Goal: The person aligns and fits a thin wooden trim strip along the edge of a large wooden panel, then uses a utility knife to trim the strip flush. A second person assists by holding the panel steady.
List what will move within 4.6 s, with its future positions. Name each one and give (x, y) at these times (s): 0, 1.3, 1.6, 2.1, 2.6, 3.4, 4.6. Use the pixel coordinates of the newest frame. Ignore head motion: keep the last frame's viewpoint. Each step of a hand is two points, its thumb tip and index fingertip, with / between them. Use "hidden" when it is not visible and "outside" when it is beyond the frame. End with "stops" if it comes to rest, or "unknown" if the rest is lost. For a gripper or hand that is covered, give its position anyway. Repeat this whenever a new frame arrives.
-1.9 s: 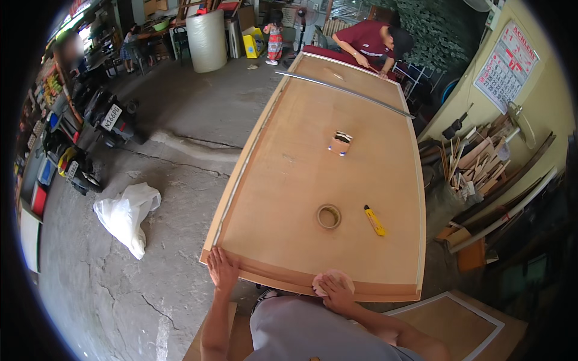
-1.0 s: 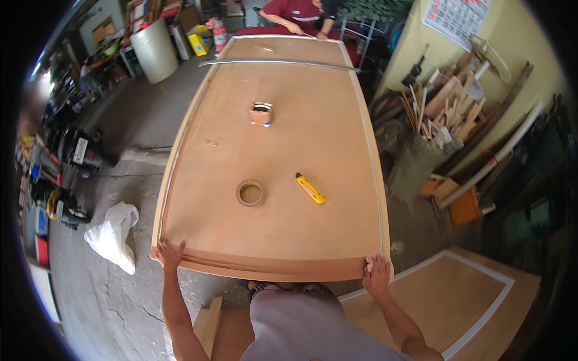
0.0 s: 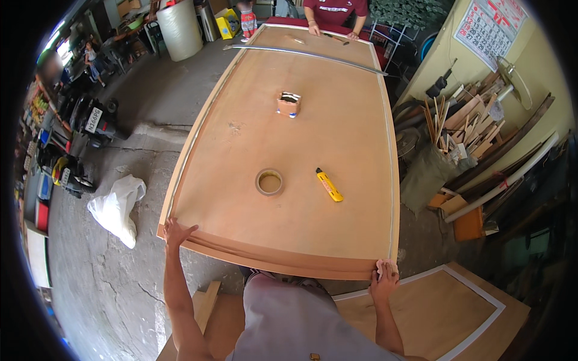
pink and white rag: (386, 270) (380, 282) (379, 283) (347, 284) (285, 280) (219, 261) (249, 255)
left hand: (197, 229)/(173, 218) (200, 244)/(181, 224) (198, 247)/(182, 224) (196, 243)/(184, 224) (199, 240)/(187, 223) (201, 234)/(191, 227) (199, 240)/(184, 228)
right hand: (375, 274)/(382, 264) (384, 270)/(392, 264) (385, 268)/(387, 264) (345, 266)/(350, 259) (280, 262)/(281, 259) (209, 245)/(210, 243) (239, 265)/(232, 252)

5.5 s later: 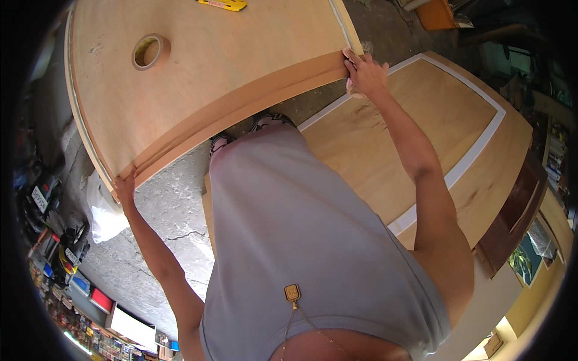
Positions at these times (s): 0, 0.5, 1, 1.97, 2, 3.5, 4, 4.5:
pink and white rag: (353, 77) (349, 67) (303, 102) (170, 162) (168, 164) (228, 112) (356, 72) (374, 67)
left hand: (134, 168)/(118, 176) (136, 166)/(119, 173) (139, 166)/(121, 173) (113, 200)/(116, 193) (114, 206)/(117, 199) (137, 166)/(127, 174) (130, 170)/(122, 178) (123, 181)/(120, 183)
right hand: (347, 63)/(350, 55) (345, 57)/(345, 45) (290, 88)/(286, 81) (173, 152)/(166, 157) (171, 155)/(164, 160) (219, 114)/(216, 106) (342, 66)/(337, 63) (365, 62)/(361, 59)

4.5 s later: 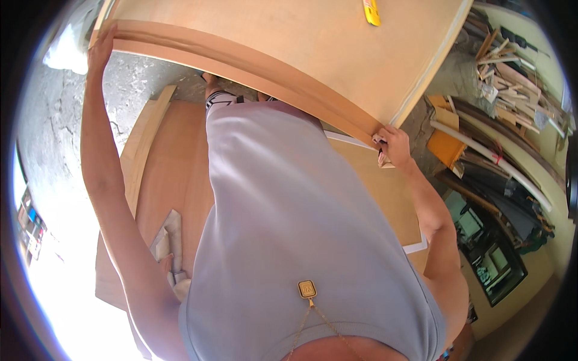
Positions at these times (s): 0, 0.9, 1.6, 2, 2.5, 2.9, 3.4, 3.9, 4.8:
pink and white rag: (384, 153) (166, 52) (117, 43) (114, 44) (130, 12) (220, 13) (227, 6) stops
left hand: (112, 27)/(108, 25) (156, 116)/(155, 116) (91, 52)/(92, 50) (119, 28)/(116, 23) (122, 26)/(115, 12) (121, 26)/(112, 15) (123, 25)/(111, 10) (128, 28)/outside unknown
right hand: (380, 141)/(381, 137) (172, 40)/(169, 37) (120, 34)/(125, 26) (119, 28)/(125, 20) outside (220, 8)/outside outside outside outside

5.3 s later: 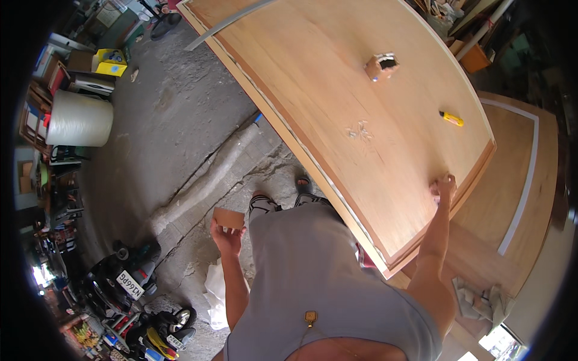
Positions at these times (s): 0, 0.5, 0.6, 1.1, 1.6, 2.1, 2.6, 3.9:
pink and white rag: (440, 189) (356, 61) (328, 45) (311, 37) stops
roll of brown tape: (228, 219) (210, 121) (203, 103) (225, 58) (273, 52) (269, 64) (289, 81) (332, 123)
long metal ruler: (248, 11) (248, 11) (248, 11) (248, 11) outside outside outside (316, 1)
left hand: (212, 219)/(223, 215) (199, 123)/(215, 120) (190, 104)/(207, 102) (223, 60)/(242, 67) (213, 59)/(215, 39) (228, 60)/(227, 54) (285, 30)/(281, 27) (334, 83)/(313, 73)
right hand: (441, 181)/(447, 174) (358, 75)/(347, 65) (329, 54)/(322, 43) (216, 80)/(228, 71) (264, 75)/(278, 81) (260, 86)/(274, 90) (281, 102)/(292, 103) (325, 139)/(333, 139)

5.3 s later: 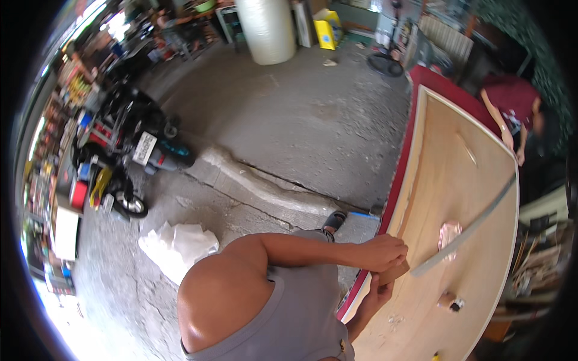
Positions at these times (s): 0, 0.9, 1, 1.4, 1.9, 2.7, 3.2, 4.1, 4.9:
roll of brown tape: (393, 269) (380, 246) (379, 245) (376, 238) (367, 225) (358, 209) (361, 215) (391, 204) (427, 102)
left hand: (399, 262)/(398, 257) (389, 229)/(386, 226) (390, 228)/(388, 225) (386, 224)/(385, 219) (376, 214)/(374, 205) (364, 203)/(370, 175) (367, 210)/(376, 183) (402, 177)/(401, 173) (423, 101)/(421, 98)
right hand: (376, 274)/(385, 268) (367, 253)/(368, 248) (368, 251)/(368, 247) (369, 245)/(367, 240) (371, 244)/(379, 236) (321, 251)/(319, 254) (319, 256)/(316, 259) (380, 213)/(385, 214) (426, 99)/(424, 104)

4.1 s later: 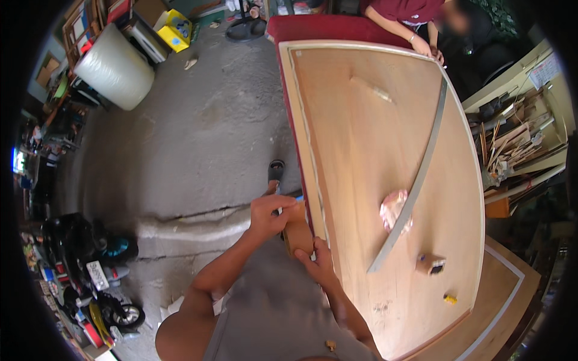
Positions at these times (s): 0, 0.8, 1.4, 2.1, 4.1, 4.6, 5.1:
roll of brown tape: (299, 237) (293, 61) (294, 61) (295, 61) (305, 104) (312, 137) (315, 157)
left hand: (293, 203)/(291, 199) (292, 57)/(289, 54) (290, 51)/(287, 48) (288, 55)/(287, 52) (309, 43)/(303, 33) stops
right hand: (293, 250)/(301, 242) (290, 60)/(290, 66) (292, 59)/(293, 66) (293, 59)/(295, 65) (296, 109)/(301, 105) (308, 141)/(316, 136) (308, 147)/(305, 159)

